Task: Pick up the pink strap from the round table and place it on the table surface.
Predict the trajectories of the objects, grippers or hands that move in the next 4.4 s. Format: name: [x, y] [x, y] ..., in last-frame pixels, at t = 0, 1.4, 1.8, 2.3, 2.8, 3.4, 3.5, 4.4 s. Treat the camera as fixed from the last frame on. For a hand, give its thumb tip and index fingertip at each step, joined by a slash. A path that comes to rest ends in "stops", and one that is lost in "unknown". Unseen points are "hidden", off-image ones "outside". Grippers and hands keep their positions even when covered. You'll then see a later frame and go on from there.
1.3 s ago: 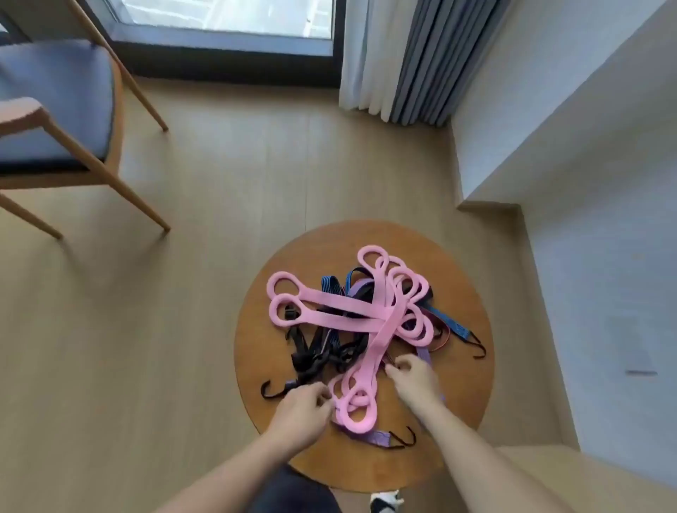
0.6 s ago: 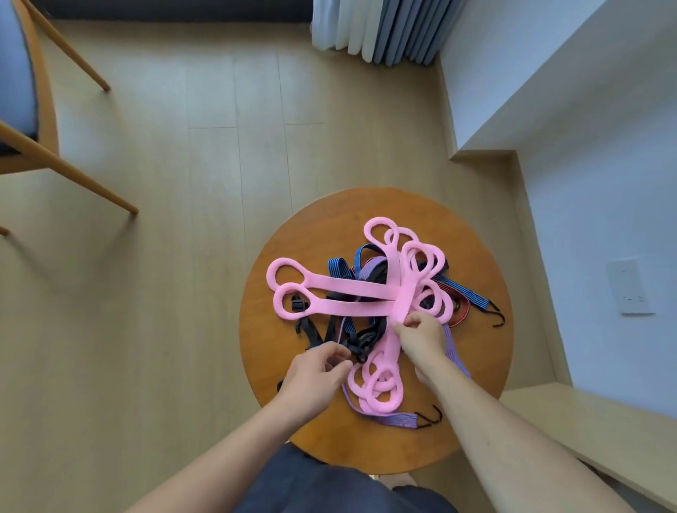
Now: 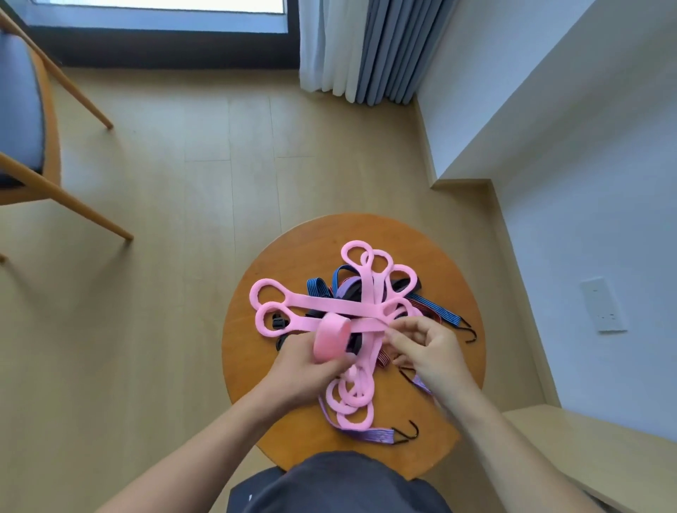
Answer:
pink strap with ring handles: [332, 334] [463, 337] outside outside hidden hidden hidden outside
pink strap with ring handles: [362, 326] [488, 359] [597, 462] outside outside outside outside outside
left hand: [352, 354]/[348, 354] [478, 333]/[473, 360] outside outside unknown
right hand: [387, 334]/[386, 332] [532, 457]/[518, 418] outside unknown

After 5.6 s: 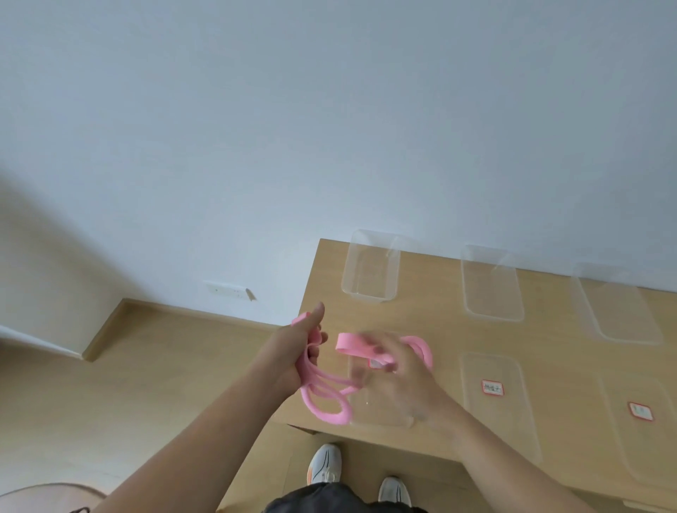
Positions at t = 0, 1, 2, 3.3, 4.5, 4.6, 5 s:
pink strap with ring handles: [314, 379] [359, 375] stops
left hand: [325, 304]/[317, 329] [284, 407]/[277, 388] outside outside outside outside unknown
right hand: [347, 371]/[354, 340] [346, 424]/[349, 385] outside outside outside outside unknown

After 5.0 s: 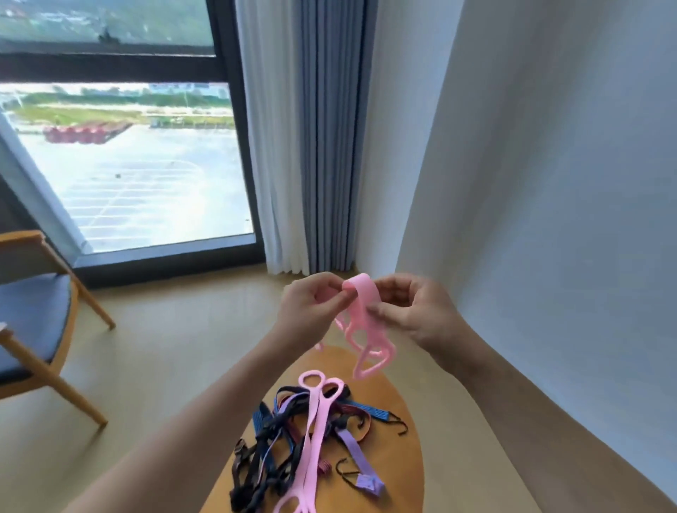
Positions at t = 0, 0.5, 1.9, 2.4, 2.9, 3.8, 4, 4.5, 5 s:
pink strap with ring handles: [325, 317] [496, 394] outside outside outside hidden hidden hidden outside
pink strap with ring handles: [365, 315] [526, 388] outside outside stops
left hand: [351, 293]/[349, 298] [574, 362]/[559, 351] outside outside outside unknown
right hand: [363, 309]/[363, 289] [549, 382]/[563, 369] outside outside outside unknown

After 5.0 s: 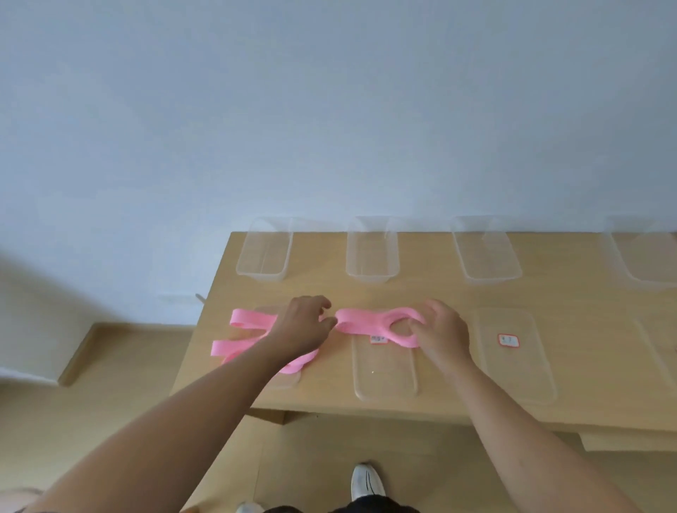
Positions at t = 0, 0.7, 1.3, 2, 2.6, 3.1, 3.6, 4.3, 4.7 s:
left hand: [332, 317]/[327, 305] outside outside outside outside outside outside outside outside
right hand: [414, 323]/[420, 308] outside outside outside outside outside outside outside outside

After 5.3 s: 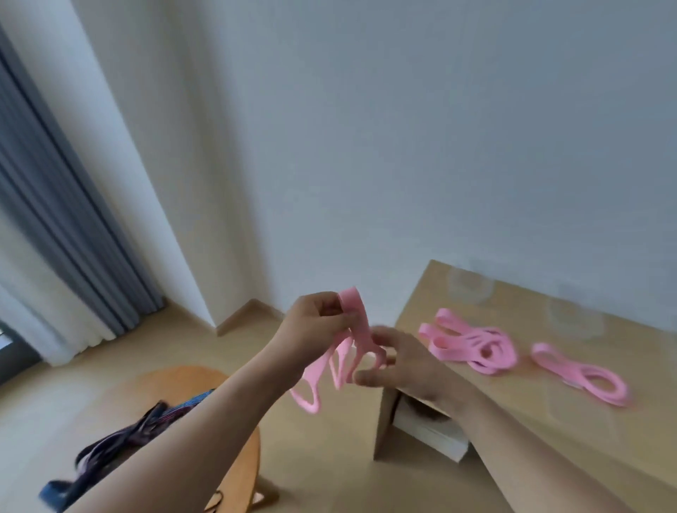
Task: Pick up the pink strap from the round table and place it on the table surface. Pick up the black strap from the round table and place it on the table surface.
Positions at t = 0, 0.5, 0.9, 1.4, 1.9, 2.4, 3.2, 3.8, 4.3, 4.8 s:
pink strap with ring handles: [314, 370] [496, 379] [573, 399] [601, 368] [592, 356] [603, 376] hidden hidden hidden hidden
pink strap with ring handles: [358, 330] [515, 379] [579, 382] [584, 379] [584, 379] [584, 379] hidden hidden hidden hidden
black strap with hooks: outside outside outside outside outside outside outside outside outside [126, 488]
left hand: [351, 319]/[357, 320] [493, 359]/[489, 356] [559, 380]/[543, 362] [574, 371]/[593, 351] [549, 318]/[559, 316] [546, 366]/[539, 361] [323, 461]/[308, 453] outside outside [134, 492]/[78, 501]
right hand: [352, 376]/[352, 345] [563, 389]/[561, 390] [628, 388]/[624, 378] [565, 412]/[548, 383] [593, 402]/[588, 393] [640, 404]/[634, 391] [373, 436]/[358, 405] [187, 502]/[172, 473] [129, 475]/[117, 454] [138, 454]/[124, 472]

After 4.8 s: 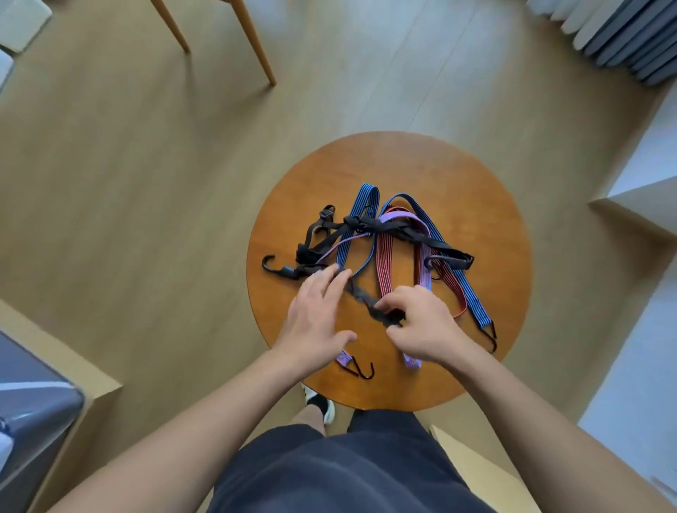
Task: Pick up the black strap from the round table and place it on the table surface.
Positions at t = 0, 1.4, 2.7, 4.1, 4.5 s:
black strap with hooks: [365, 300] [324, 271] [265, 222] [236, 305] [246, 278]
black strap with hooks: [376, 226] [376, 226] [356, 254] [370, 258] [371, 240]
left hand: [355, 332]/[346, 269] [237, 266]/[221, 272] [284, 200]/[263, 248] [252, 294]/[250, 291] [262, 259]/[266, 264]
right hand: [392, 326]/[374, 309] [400, 344]/[402, 334] [320, 311]/[330, 259] [384, 277]/[375, 267] [389, 267]/[387, 254]

